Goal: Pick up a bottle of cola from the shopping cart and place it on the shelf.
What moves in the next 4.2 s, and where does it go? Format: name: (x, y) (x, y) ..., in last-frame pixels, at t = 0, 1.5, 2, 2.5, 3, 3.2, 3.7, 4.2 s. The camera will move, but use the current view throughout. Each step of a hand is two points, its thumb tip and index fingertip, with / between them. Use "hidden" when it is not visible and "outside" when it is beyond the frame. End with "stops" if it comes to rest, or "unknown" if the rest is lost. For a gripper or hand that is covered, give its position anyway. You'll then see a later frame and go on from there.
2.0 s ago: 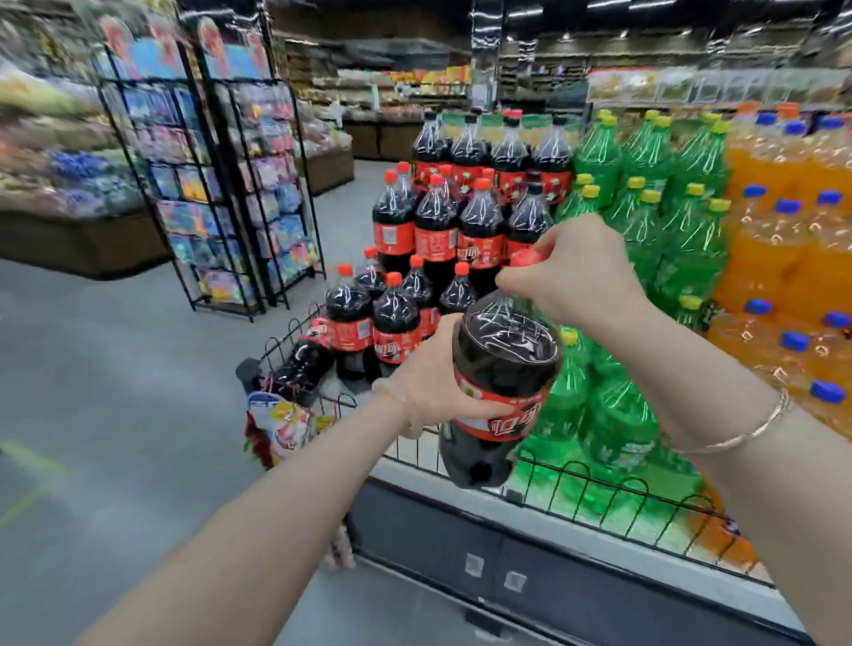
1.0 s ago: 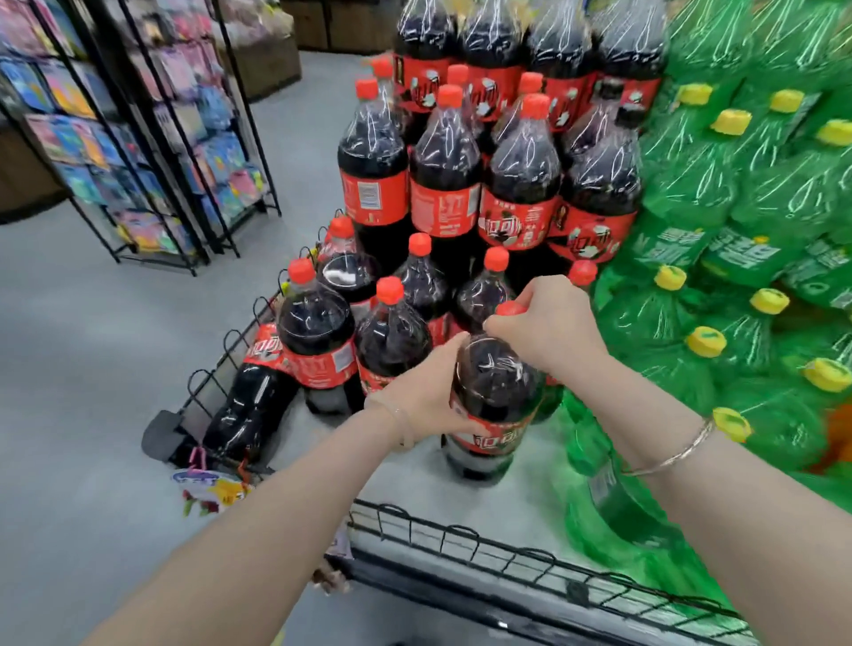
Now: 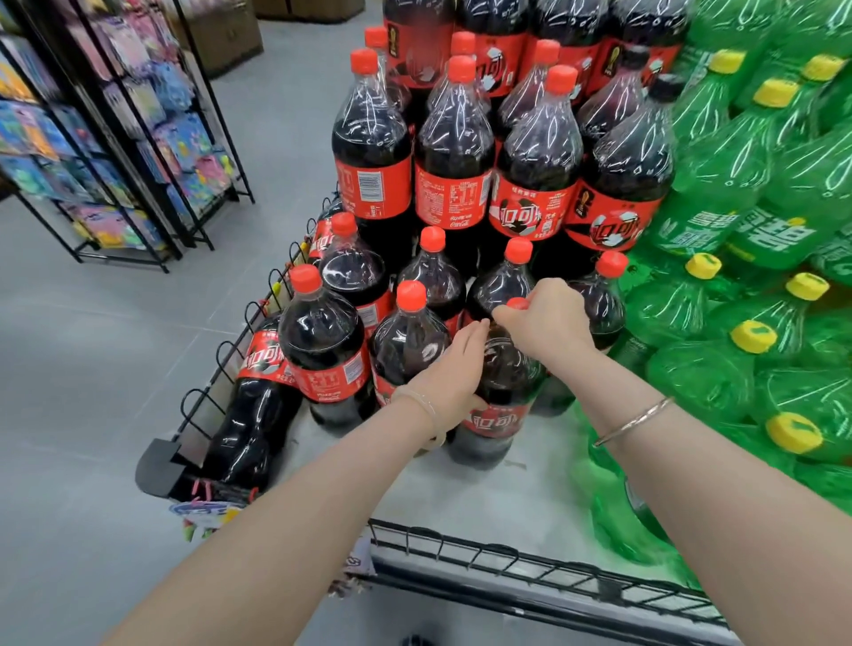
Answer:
left hand: (488, 383)/(490, 316) outside unknown
right hand: (500, 309)/(529, 321) outside unknown

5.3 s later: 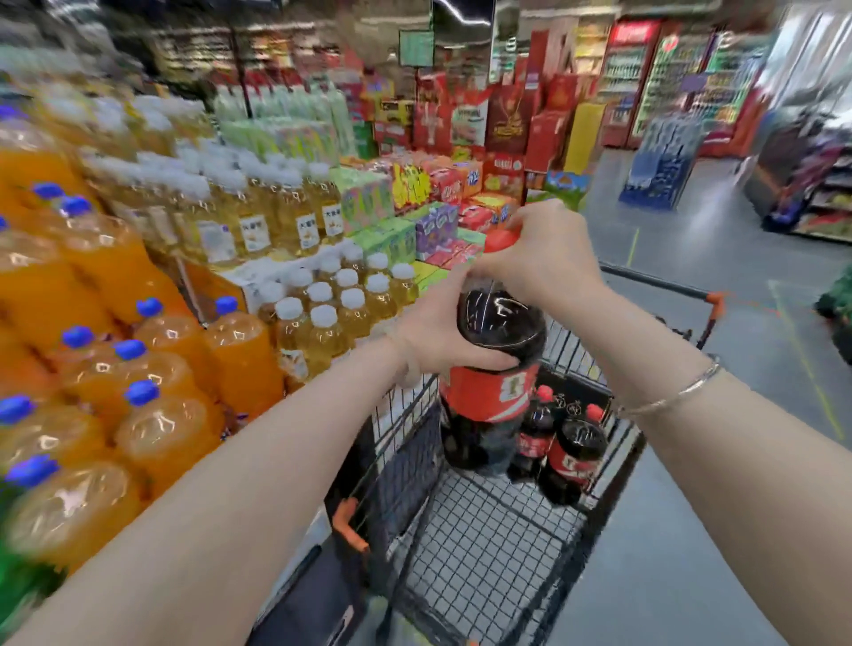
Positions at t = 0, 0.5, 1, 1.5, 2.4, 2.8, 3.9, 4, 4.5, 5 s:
large red-capped cola bottle: (490, 366) (239, 557) hidden hidden outside outside outside outside hidden hidden
left hand: (507, 361)/(490, 281) (267, 530)/(201, 371) unknown
right hand: (468, 255)/(503, 261) (108, 386)/(178, 387) unknown

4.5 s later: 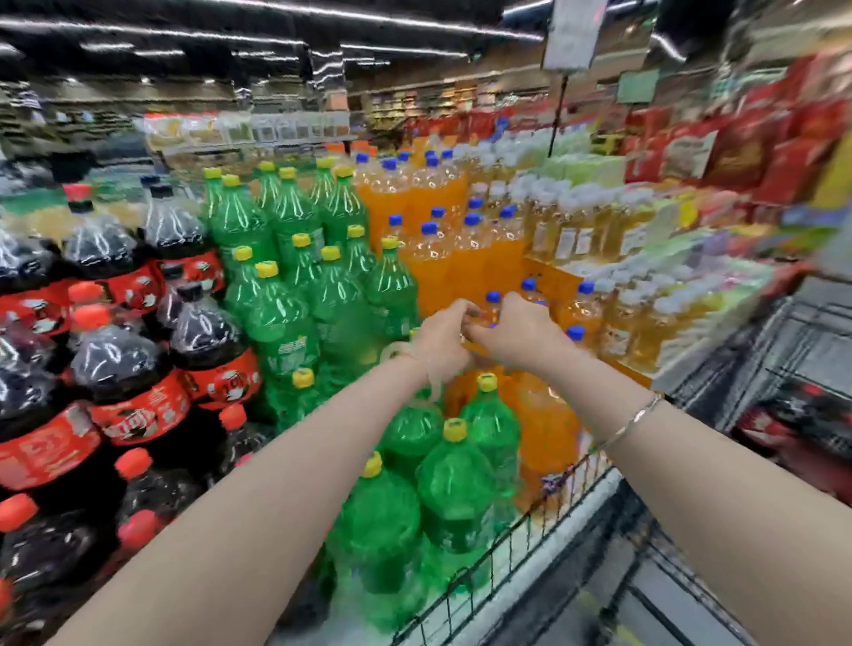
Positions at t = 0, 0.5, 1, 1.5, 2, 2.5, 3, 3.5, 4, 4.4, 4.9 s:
left hand: (489, 365)/(477, 315) outside outside outside outside outside outside outside outside outside outside
right hand: (463, 321)/(495, 314) outside outside outside outside outside outside outside outside outside outside

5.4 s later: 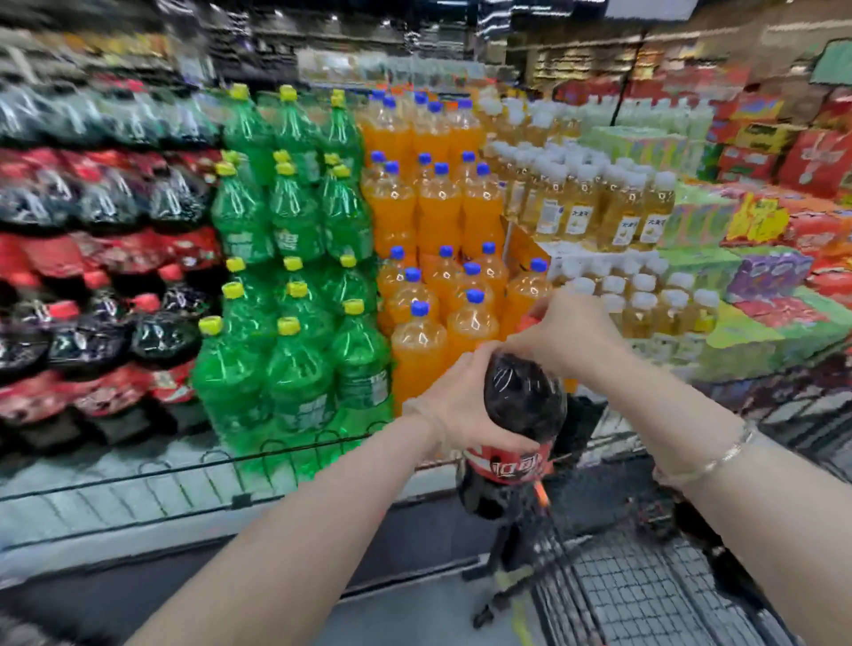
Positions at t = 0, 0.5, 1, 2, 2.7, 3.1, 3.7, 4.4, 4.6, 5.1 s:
large red-capped cola bottle: (513, 426) (83, 428) outside outside outside outside outside outside outside hidden
left hand: (537, 446)/(508, 351) (168, 436)/(151, 343) outside outside outside outside outside outside (49, 347)/(84, 280) (439, 560)/(496, 455)
right hand: (497, 338)/(532, 346) (69, 339)/(126, 333) outside outside outside outside outside outside (31, 305)/(80, 308) (453, 480)/(474, 515)

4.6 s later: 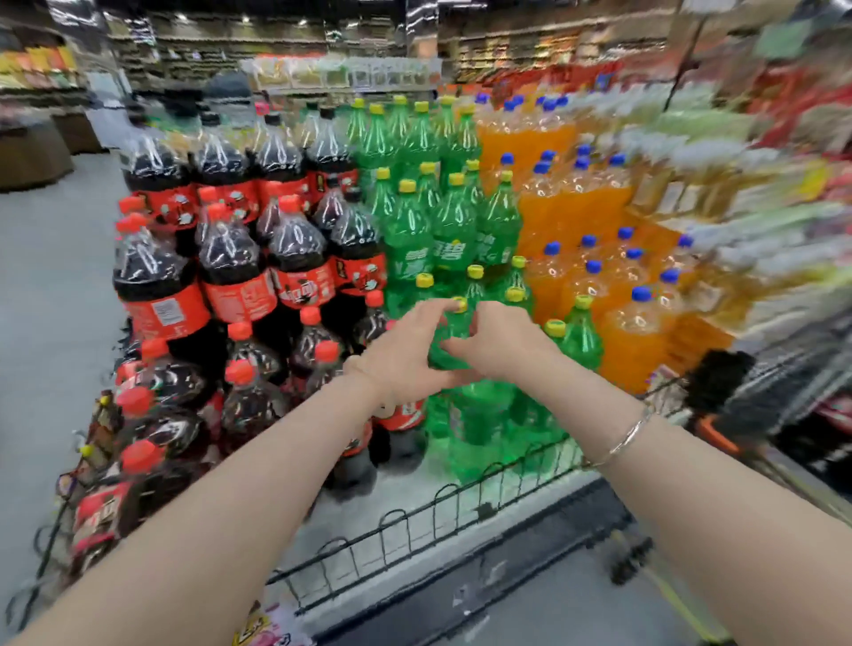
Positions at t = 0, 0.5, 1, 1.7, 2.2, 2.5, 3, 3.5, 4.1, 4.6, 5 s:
left hand: (477, 377)/(458, 308) outside outside outside outside outside outside outside outside outside outside/(843, 264)
right hand: (443, 339)/(466, 335) outside outside outside outside outside outside outside outside outside outside

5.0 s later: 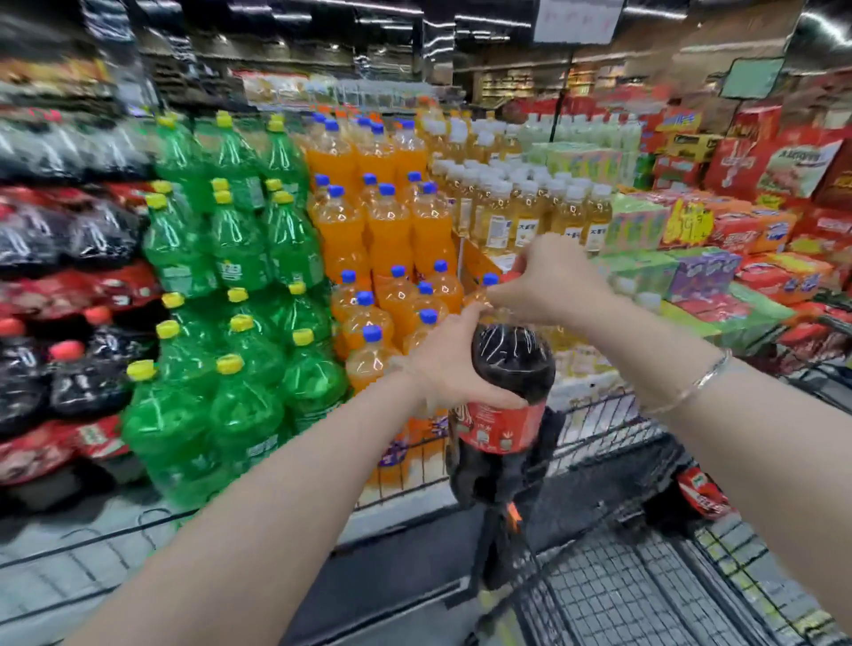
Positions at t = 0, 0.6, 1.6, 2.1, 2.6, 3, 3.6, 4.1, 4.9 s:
large red-capped cola bottle: (502, 400) outside outside outside outside outside outside outside hidden
left hand: (527, 404)/(496, 317) (29, 395)/outside outside outside outside outside outside outside (476, 546)/(482, 437)
right hand: (489, 291)/(519, 291) outside outside outside outside outside outside outside (540, 525)/(580, 533)

